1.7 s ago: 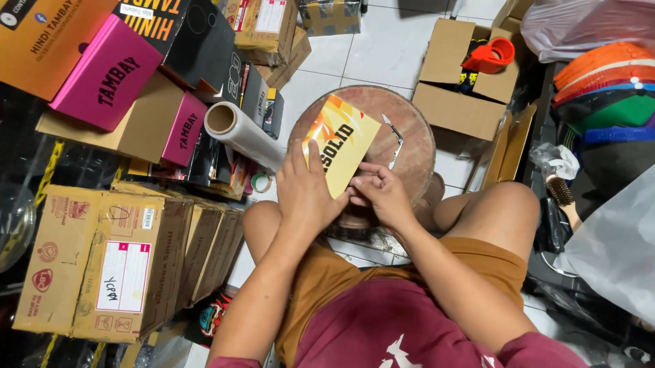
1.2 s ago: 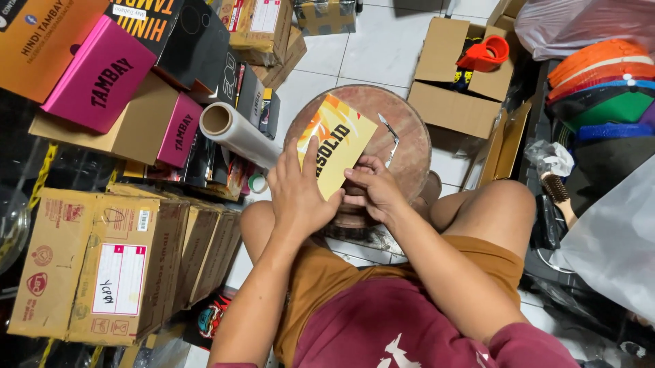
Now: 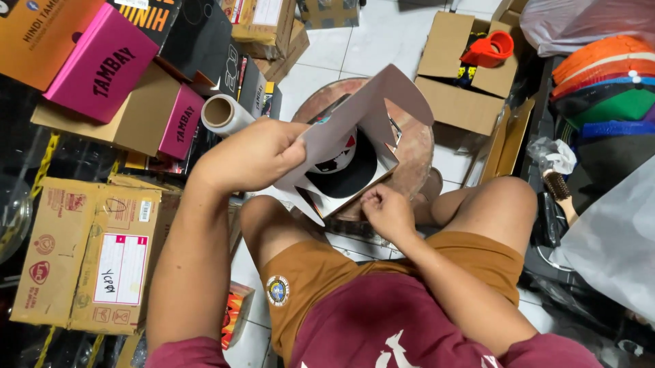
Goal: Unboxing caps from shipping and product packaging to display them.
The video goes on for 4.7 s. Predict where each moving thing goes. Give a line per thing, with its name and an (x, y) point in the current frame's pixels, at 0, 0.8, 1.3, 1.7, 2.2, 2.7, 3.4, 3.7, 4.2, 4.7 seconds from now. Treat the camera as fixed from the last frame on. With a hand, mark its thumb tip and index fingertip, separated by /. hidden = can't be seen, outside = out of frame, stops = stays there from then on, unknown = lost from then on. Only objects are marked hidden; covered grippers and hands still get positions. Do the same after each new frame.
Kasolid cap box with flame and demon print: (348, 148) (351, 144) (341, 133) (318, 116) (339, 156) (312, 157) stops
white cap with black brim: (341, 164) (328, 164) (318, 155) (338, 164) (585, 153) (524, 115) (424, 100) (386, 111) (390, 131) (429, 112)
left hand: (306, 145)/(326, 134) (295, 143)/(307, 139) (286, 131)/(298, 120) (267, 109)/(285, 91) (368, 216)/(376, 163) (407, 160)/(428, 155) (414, 166)/(408, 139) (373, 149)/(375, 135) (314, 82)/(312, 70) (399, 181)/(399, 155)
right hand: (367, 197)/(368, 190) (355, 159)/(376, 158) (349, 159)/(350, 137) (400, 161)/(378, 144) (611, 215)/(596, 170) (494, 180)/(500, 141) (420, 174)/(417, 159) (406, 175)/(397, 162) (408, 185)/(394, 171) (415, 178)/(413, 168)

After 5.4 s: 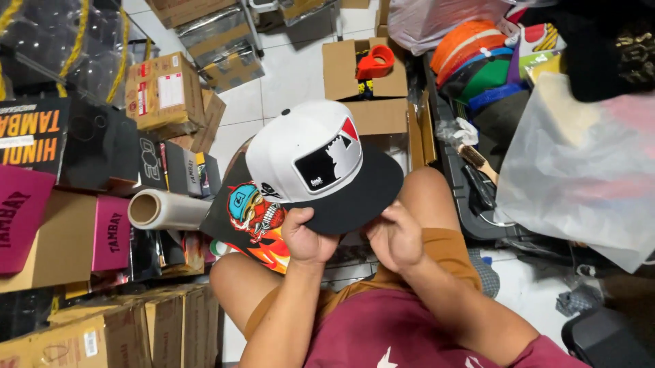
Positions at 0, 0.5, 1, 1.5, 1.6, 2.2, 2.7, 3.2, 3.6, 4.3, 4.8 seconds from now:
Kasolid cap box with flame and demon print: (249, 217) (249, 217) (261, 209) (257, 222) (258, 223) (274, 215) (278, 205) (265, 198) (262, 202) (251, 200) (251, 202)
white cap with black brim: (320, 166) (406, 65) outside outside outside hidden hidden hidden hidden hidden hidden
left hand: (305, 207)/(322, 180) (330, 182)/(342, 165) (328, 227)/(318, 197) (327, 235)/(319, 198) (328, 238)/(316, 196) (281, 242)/(220, 237) (265, 239)/(246, 241) (212, 249)/(203, 228) (224, 241)/(202, 231) (210, 253)/(195, 244) (204, 255)/(184, 248)
right hand: (387, 202)/(364, 182) (457, 127)/(457, 99) outside outside outside (503, 31)/(505, 39) (318, 211)/(307, 178) (308, 171)/(297, 163) (292, 180)/(288, 167) (287, 167)/(287, 159) (290, 174)/(290, 165)

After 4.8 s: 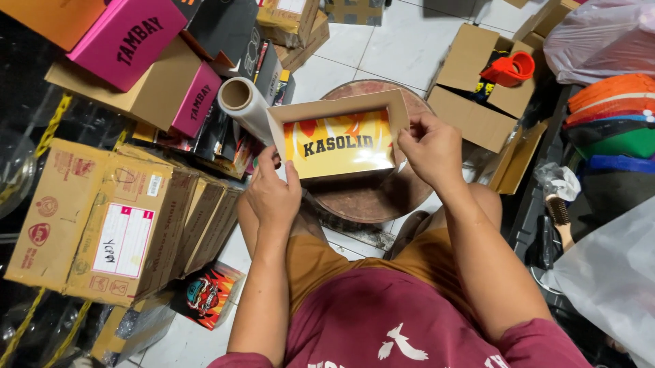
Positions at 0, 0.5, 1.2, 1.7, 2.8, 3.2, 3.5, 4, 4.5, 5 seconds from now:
Kasolid cap box with flame and demon print: (338, 138) (337, 139) (337, 139) (340, 142) (344, 148) (341, 148) (342, 152) (359, 90) (194, 150) outside
left hand: (287, 162)/(275, 146) (284, 160)/(277, 158) (286, 154)/(275, 155) (286, 155)/(275, 156) (290, 163)/(280, 161) (308, 179)/(289, 137) (306, 166)/(289, 143) (287, 170)/(277, 138) (139, 265)/(88, 219) outside
right hand: (401, 131)/(405, 123) (402, 134)/(405, 125) (396, 139)/(402, 129) (409, 136)/(410, 128) (394, 146)/(403, 143) (392, 153)/(394, 124) (384, 155)/(395, 130) (421, 143)/(422, 138) (277, 205)/(263, 163) (252, 238)/(241, 225)

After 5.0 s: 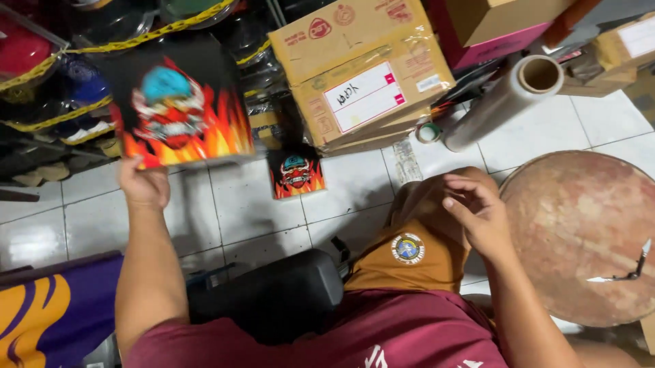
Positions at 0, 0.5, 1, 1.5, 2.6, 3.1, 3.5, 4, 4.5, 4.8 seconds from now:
Kasolid cap box with flame and demon print: (179, 104) (279, 166) (292, 178) (297, 175) stops
brown LBC shipping box with red and white labels: (629, 43) (629, 43) (629, 43) (629, 43) (629, 43) (629, 43) (629, 43) (615, 37) (620, 34) (617, 41)
left hand: (143, 157)/(141, 130) (254, 170)/(252, 168) (284, 186)/(268, 188) (318, 210)/(315, 209) (508, 253)/(526, 226) (569, 210)/(569, 190) (598, 71)/(578, 83) (598, 59)/(558, 71) (602, 58)/(561, 70) (596, 65)/(571, 74)
right hand: (448, 202)/(450, 185) (458, 194)/(460, 185) (456, 193)/(458, 186) (445, 199)/(447, 189) (535, 296)/(539, 286) (579, 291)/(580, 283) outside (649, 313)/(654, 317) (635, 310)/(640, 308) (640, 301)/(646, 302)

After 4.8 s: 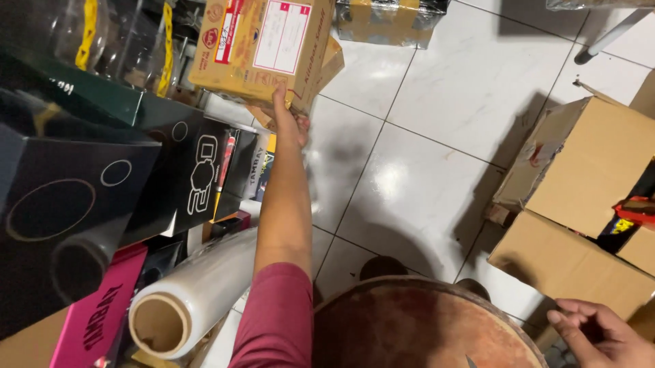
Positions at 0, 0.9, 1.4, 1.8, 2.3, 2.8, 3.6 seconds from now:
brown LBC shipping box with red and white labels: (264, 49) (413, 266) outside outside outside outside outside
small metal folding knife: (470, 361) (470, 361) outside outside outside outside outside
left hand: (278, 86)/(280, 93) outside/(301, 335) outside outside outside outside outside
right hand: (556, 314)/(562, 306) outside outside outside outside outside outside

